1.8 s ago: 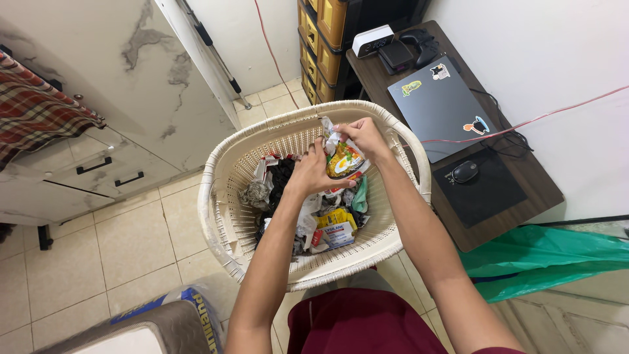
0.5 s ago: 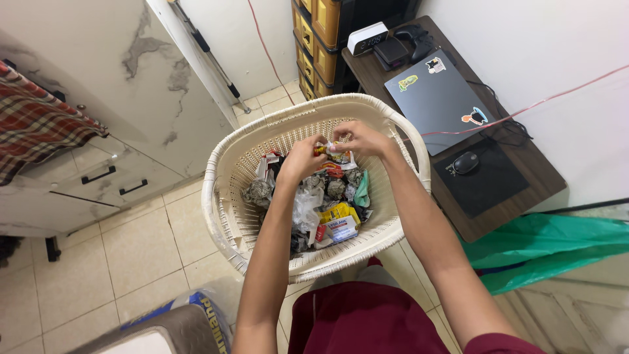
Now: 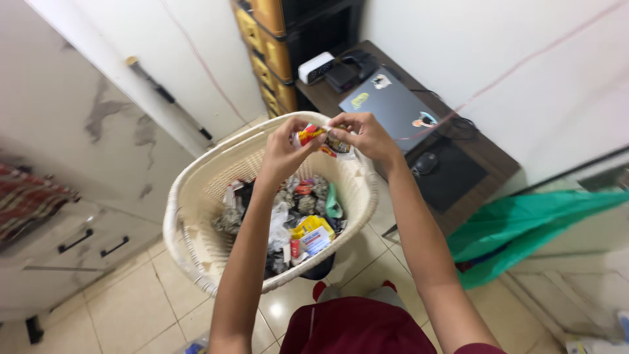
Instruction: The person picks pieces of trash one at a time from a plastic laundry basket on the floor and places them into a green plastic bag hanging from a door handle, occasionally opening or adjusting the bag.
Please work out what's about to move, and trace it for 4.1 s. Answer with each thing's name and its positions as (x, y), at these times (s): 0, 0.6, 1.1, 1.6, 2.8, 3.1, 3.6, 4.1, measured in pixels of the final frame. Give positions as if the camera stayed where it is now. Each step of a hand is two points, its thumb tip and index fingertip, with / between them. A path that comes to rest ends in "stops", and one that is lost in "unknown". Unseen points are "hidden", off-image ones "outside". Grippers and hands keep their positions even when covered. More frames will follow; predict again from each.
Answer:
green plastic bag: (521, 226) (521, 226) (513, 238) (511, 238) (511, 229) stops
instant noodle wrapper: (318, 138) (525, 211) (494, 273) (490, 251) hidden hidden hidden hidden
crumpled black plastic bag: (246, 194) (246, 194) (246, 194) (246, 194) (246, 194) (246, 194) (246, 194) (257, 200)
left hand: (323, 139)/(311, 128) (527, 197)/(527, 165) (493, 270)/(500, 245) (484, 274)/(481, 244) (546, 230)/(535, 227) (522, 167)/(515, 167) (291, 149)/(294, 132) (238, 181)/(234, 176)
right hand: (333, 135)/(329, 129) (541, 217)/(538, 215) (503, 280)/(500, 283) (494, 249)/(488, 256) (521, 235)/(516, 242) (505, 171)/(501, 168) (316, 140)/(310, 141) (265, 193)/(267, 184)

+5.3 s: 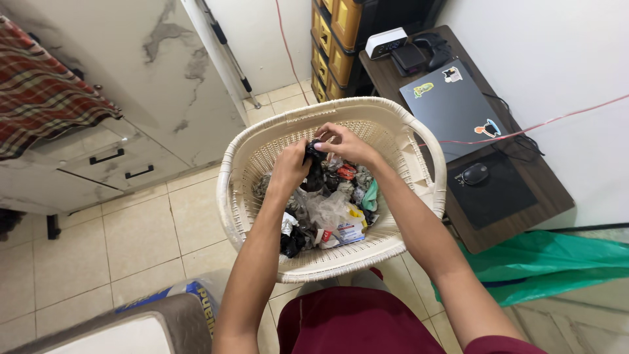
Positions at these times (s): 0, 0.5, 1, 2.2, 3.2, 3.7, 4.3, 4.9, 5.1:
green plastic bag: (531, 264) (531, 264) (531, 264) (531, 264) (540, 274) (543, 278) (546, 272) stops
crumpled black plastic bag: (313, 164) (309, 150) (348, 127) (579, 289) (523, 279) hidden hidden hidden hidden
left hand: (311, 157)/(307, 144) (308, 143)/(297, 136) (352, 138)/(347, 114) (589, 288)/(578, 271) (521, 281)/(522, 268) (522, 284)/(531, 269) (609, 207)/(598, 203) (372, 117)/(365, 116) (320, 133)/(314, 134)
right hand: (316, 150)/(314, 137) (312, 154)/(309, 141) (349, 128)/(344, 126) (584, 291)/(592, 292) (517, 274)/(536, 286) (515, 285)/(514, 281) (576, 213)/(575, 209) (395, 122)/(395, 123) (337, 130)/(339, 127)

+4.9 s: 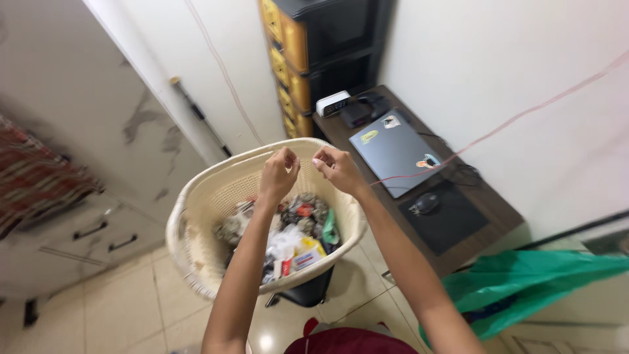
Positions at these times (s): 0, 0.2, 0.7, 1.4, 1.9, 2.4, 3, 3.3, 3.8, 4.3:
red and white packet: (250, 202) (250, 202) (263, 204) (274, 196) (285, 192) (323, 173) (463, 209) (518, 267) (505, 328) (523, 297)
left hand: (299, 159)/(294, 159) (264, 178)/(259, 180) (250, 194)/(249, 193) (269, 206)/(256, 188) (281, 191)/(280, 182) (313, 172)/(318, 162) (456, 200)/(463, 196) (508, 255)/(518, 253) (520, 308)/(518, 292) (496, 300)/(496, 282)
right hand: (315, 161)/(316, 162) (274, 173)/(278, 171) (273, 217)/(263, 198) (273, 200)/(274, 192) (285, 185)/(283, 176) (336, 175)/(339, 159) (472, 219)/(483, 211) (518, 272)/(528, 271) (505, 324)/(516, 330) (512, 298)/(536, 308)

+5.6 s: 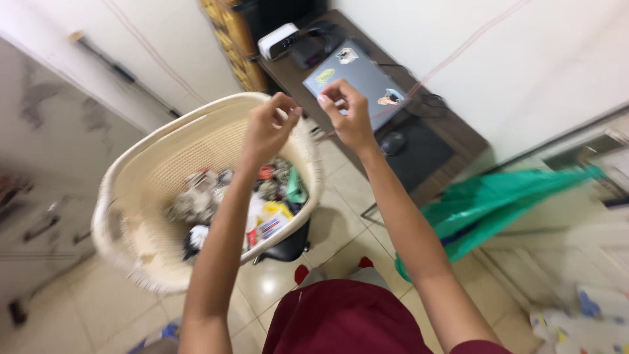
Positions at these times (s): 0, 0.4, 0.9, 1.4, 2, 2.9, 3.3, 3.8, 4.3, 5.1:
crumpled white plastic bag: (255, 209) (255, 209) (241, 214) (204, 143) (206, 135) (464, 164) (492, 221) (473, 250) (486, 215) hidden
left hand: (300, 112)/(295, 108) (193, 160)/(189, 160) (191, 156)/(184, 157) (216, 155)/(190, 131) (211, 134)/(209, 125) (472, 142)/(464, 146) (495, 210)/(492, 204) (464, 237)/(469, 215) (459, 233)/(458, 214) (489, 206)/(489, 203)
right hand: (323, 99)/(324, 99) (204, 165)/(207, 157) (252, 216)/(232, 216) (206, 141)/(213, 137) (212, 131)/(218, 116) (453, 171)/(475, 156) (500, 220)/(502, 219) (477, 246)/(481, 249) (484, 214)/(485, 216) (502, 208)/(498, 205)

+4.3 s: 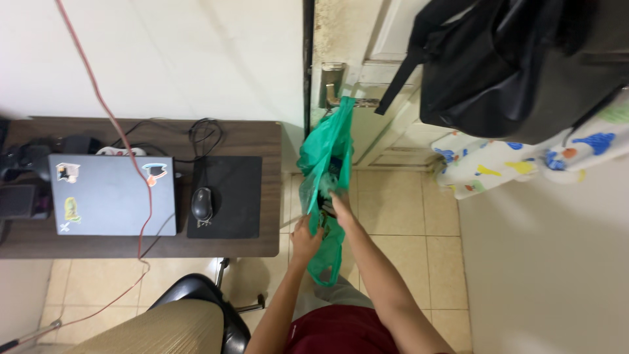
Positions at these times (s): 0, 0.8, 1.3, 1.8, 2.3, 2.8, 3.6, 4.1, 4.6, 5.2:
left hand: (323, 226)/(310, 208) (311, 202)/(310, 198) outside outside outside outside outside outside outside (311, 231)/(304, 217)
right hand: (327, 187)/(332, 182) (324, 189)/(321, 186) (65, 305)/(70, 302) outside outside outside outside outside outside (330, 194)/(340, 217)

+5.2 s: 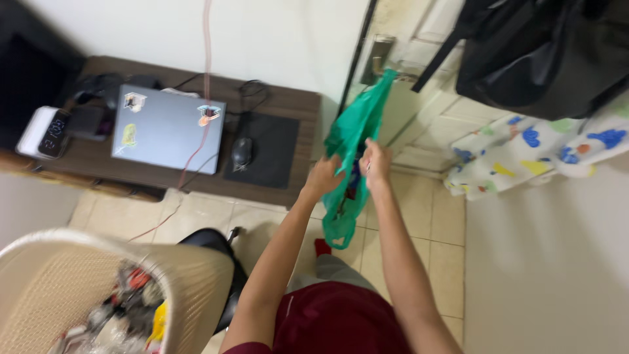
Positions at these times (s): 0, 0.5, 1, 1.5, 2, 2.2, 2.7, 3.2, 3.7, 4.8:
crumpled grey paper ball: hidden (365, 178) (362, 163) hidden hidden hidden hidden hidden hidden hidden
clear plastic wrapper: (113, 332) (113, 332) (113, 332) (113, 332) (113, 332) (113, 332) (113, 332) (113, 332) (108, 343) (4, 336)
left hand: (345, 171)/(340, 159) (360, 172)/(350, 151) (355, 177)/(346, 158) (347, 165)/(346, 157) (245, 142)/(242, 136) (148, 174)/(148, 179) (19, 347)/(5, 351) outside outside (2, 344)/outside
right hand: (368, 138)/(373, 158) (373, 158)/(362, 165) (386, 148)/(368, 150) (379, 154)/(358, 153) (281, 124)/(260, 130) (178, 150)/(160, 161) (11, 336)/(25, 323) (100, 348)/(70, 348) (121, 329)/(97, 337) outside

